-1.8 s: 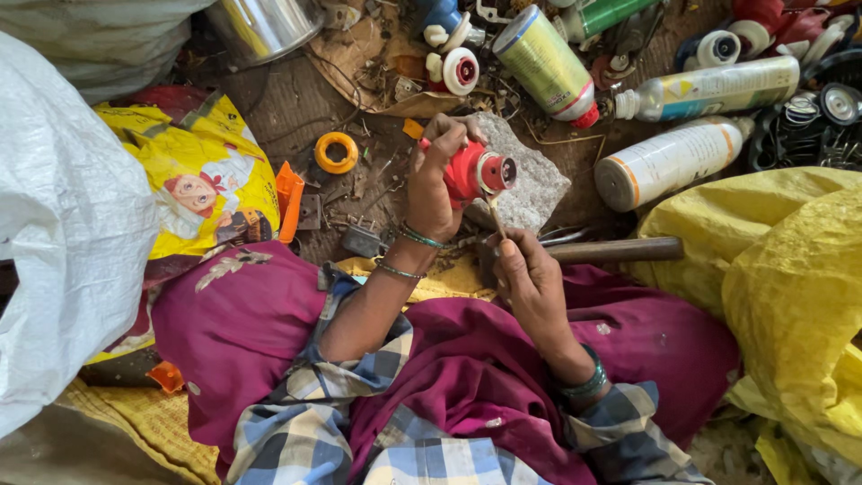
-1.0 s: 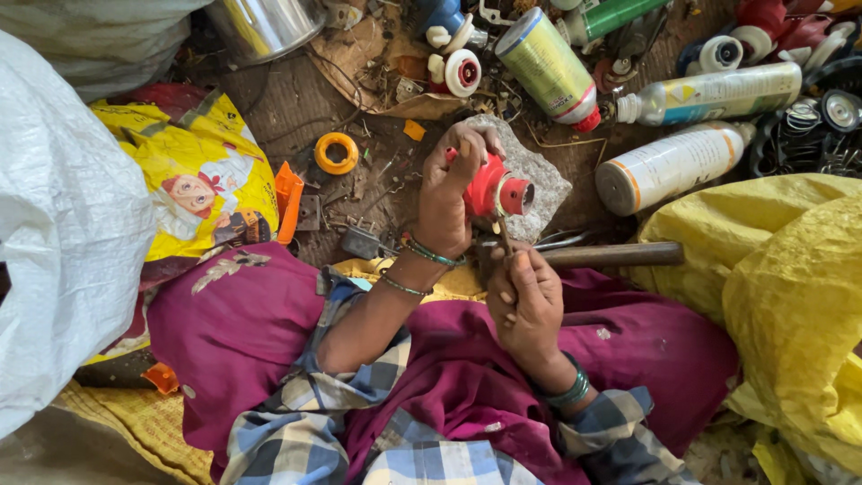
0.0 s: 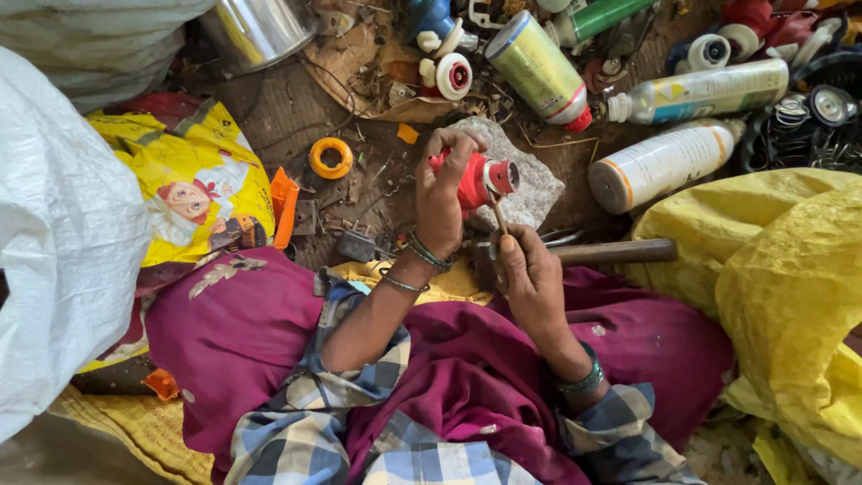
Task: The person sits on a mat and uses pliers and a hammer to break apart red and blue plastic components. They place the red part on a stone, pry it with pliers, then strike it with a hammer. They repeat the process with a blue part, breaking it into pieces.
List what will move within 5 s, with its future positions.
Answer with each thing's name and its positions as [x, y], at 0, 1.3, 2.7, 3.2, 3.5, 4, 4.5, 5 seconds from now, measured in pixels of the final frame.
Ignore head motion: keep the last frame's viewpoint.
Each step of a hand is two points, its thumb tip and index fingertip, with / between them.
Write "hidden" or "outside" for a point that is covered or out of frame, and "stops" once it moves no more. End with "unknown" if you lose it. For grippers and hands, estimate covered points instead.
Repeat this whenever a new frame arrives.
red plastic tap part with cream tab: [482, 179] [482, 176] [481, 177] [475, 173] [487, 178] [452, 164] [461, 173] [464, 176]
thin metal screwdriver: [501, 222] [504, 220] [494, 220] [493, 215] [501, 221] [568, 202] [527, 220] [528, 226]
left hand: [463, 145]/[473, 153] [474, 139]/[472, 150] [467, 146]/[467, 156] [432, 134]/[452, 151] [466, 136]/[474, 153] [393, 119]/[431, 134] [401, 111]/[478, 105] [412, 107]/[493, 112]
right hand: [507, 238]/[494, 240] [515, 235]/[508, 230] [511, 240]/[505, 237] [494, 238]/[499, 232] [510, 239]/[514, 237] [558, 227]/[569, 214] [538, 240]/[547, 220] [545, 251]/[545, 231]

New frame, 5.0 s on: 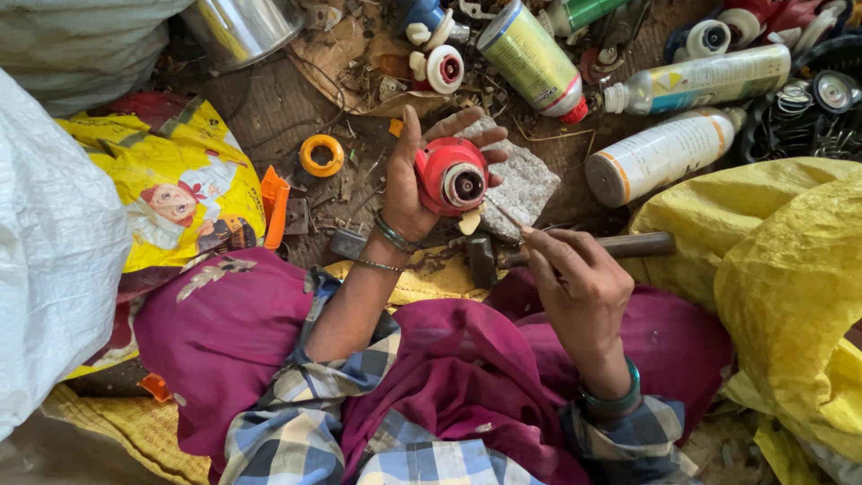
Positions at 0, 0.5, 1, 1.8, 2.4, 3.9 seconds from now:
red plastic tap part with cream tab: [453, 176] [466, 196] [467, 198] [466, 171] [470, 173] [475, 175]
thin metal screwdriver: [516, 225] [518, 222] [518, 225] [515, 211] stops
left hand: [398, 109]/[479, 111] [419, 125]/[494, 142] [428, 127]/[491, 154] [472, 138]/[442, 122] [483, 141]/[449, 116] [496, 151]/[457, 104]
right hand: [534, 249]/[532, 229] [530, 243]/[535, 223] [532, 240]/[533, 220] [525, 224]/[535, 199] [527, 216]/[533, 198] [524, 215]/[527, 193]

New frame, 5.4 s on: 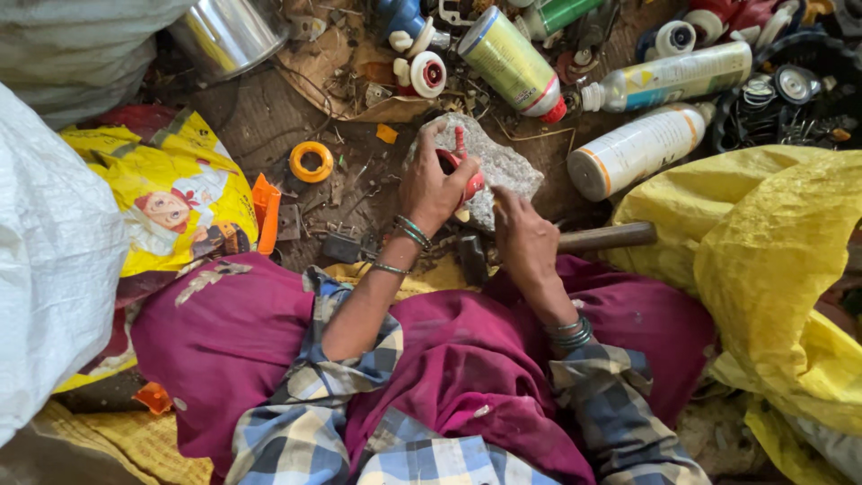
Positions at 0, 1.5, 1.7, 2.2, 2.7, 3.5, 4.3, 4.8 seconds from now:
red plastic tap part with cream tab: [465, 176] [420, 211] [394, 220] [392, 207] [412, 243] [515, 225] [501, 238] [502, 231]
left hand: [475, 159]/[441, 121] [382, 181]/[433, 152] [348, 193]/[405, 162] [359, 190]/[391, 170] [413, 210]/[430, 183] [495, 205]/[507, 196] [507, 261]/[505, 204] [516, 246]/[509, 207]
right hand: [501, 204]/[504, 184] [556, 205]/[554, 200] [618, 213]/[620, 204] [504, 363]/[565, 301] [406, 307]/[402, 263] [523, 236]/[515, 212] [509, 242]/[503, 216] [526, 227]/[528, 206]

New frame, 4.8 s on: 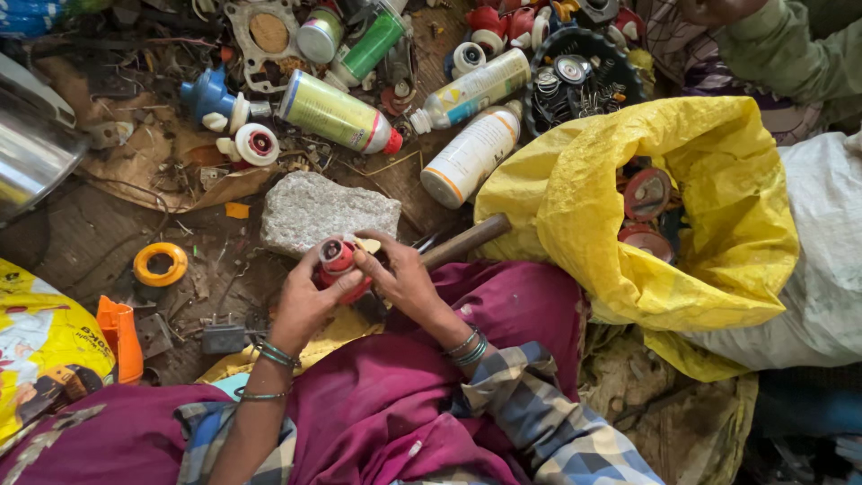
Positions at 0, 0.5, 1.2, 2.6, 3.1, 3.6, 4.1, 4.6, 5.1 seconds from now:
red plastic tap part with cream tab: [342, 267] [336, 259] [343, 258] [335, 263] [335, 261] [334, 255] [276, 232] [280, 234] [283, 236]
hammer with wooden handle: [442, 252] [442, 252] [442, 252] [442, 252] [442, 252] [442, 252] [442, 252] [421, 262] [422, 278]
left hand: [359, 276]/[345, 243] [354, 274]/[333, 239] [360, 265]/[339, 235] [330, 252]/[332, 239] [340, 258]/[332, 237] [360, 280]/[320, 231] [293, 246]/[250, 209] [298, 247]/[240, 206] [302, 256]/[261, 211]
right hand: [358, 257]/[358, 236] [364, 244]/[373, 245] [383, 227]/[385, 258] [359, 241]/[354, 229] [361, 237]/[359, 230] [360, 233]/[360, 226] [380, 244]/[385, 223] [425, 264]/[428, 251] [382, 312]/[391, 289]

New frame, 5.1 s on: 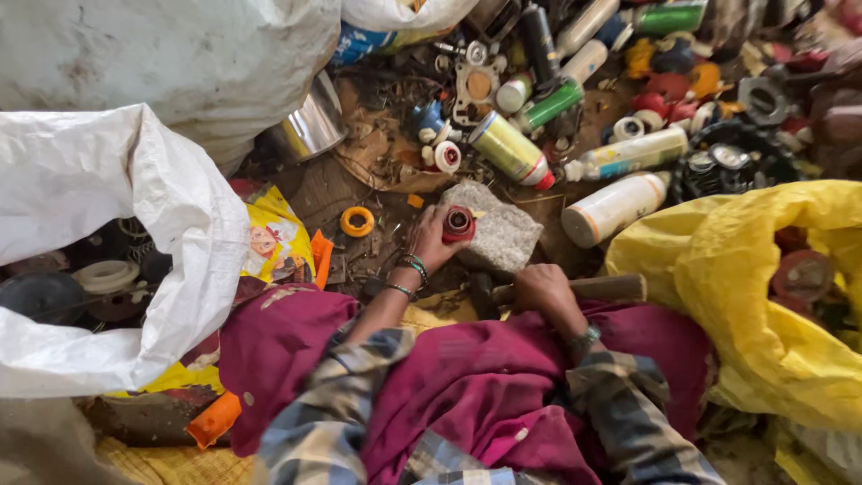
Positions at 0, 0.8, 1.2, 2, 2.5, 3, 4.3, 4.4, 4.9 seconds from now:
hammer with wooden handle: [555, 291] [513, 257] [518, 253] [532, 260] [526, 249] [647, 202] [697, 193] [704, 202] [593, 213]
left hand: [466, 244]/[449, 203] [467, 237]/[446, 196] [465, 238]/[448, 191] [459, 238]/[444, 191] [452, 244]/[447, 195] [457, 239]/[445, 191] [450, 238]/[446, 196] [453, 238]/[445, 196] [459, 236]/[445, 197]
right hand: [512, 309]/[524, 294] [494, 247]/[511, 213] [503, 248]/[521, 216] [513, 242]/[527, 205] [507, 243]/[521, 207] [579, 226]/[596, 193] [645, 215]/[680, 187] [578, 215]/[605, 184] [574, 216]/[571, 218]

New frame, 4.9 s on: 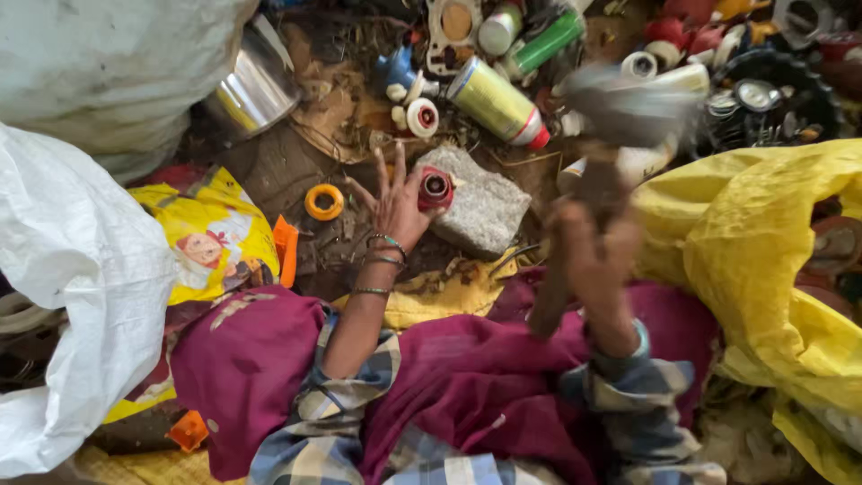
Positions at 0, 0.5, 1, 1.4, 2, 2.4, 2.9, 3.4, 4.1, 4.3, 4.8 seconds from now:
hammer with wooden handle: [594, 195] [522, 230] [594, 192] [645, 204] [573, 210] [562, 196] [755, 232] [533, 217] [542, 240] [550, 232] [561, 212]
left hand: [441, 210]/[422, 165] [416, 205]/[427, 169] [427, 210]/[433, 165] [427, 207]/[434, 166] [433, 211]/[429, 170] [432, 207]/[431, 171] [442, 211]/[430, 167] [421, 207]/[431, 172] [432, 207]/[438, 172] [437, 215]/[438, 171] [436, 216]/[438, 172]
right hand: [569, 201]/[567, 201] [502, 212]/[518, 187] [554, 221]/[538, 218] [608, 222]/[606, 212] [566, 217]/[578, 198] [528, 219]/[537, 192] [748, 254]/[730, 198] [532, 219]/[540, 201] [531, 217]/[540, 215] [538, 215]/[544, 209] [527, 230]/[535, 218]

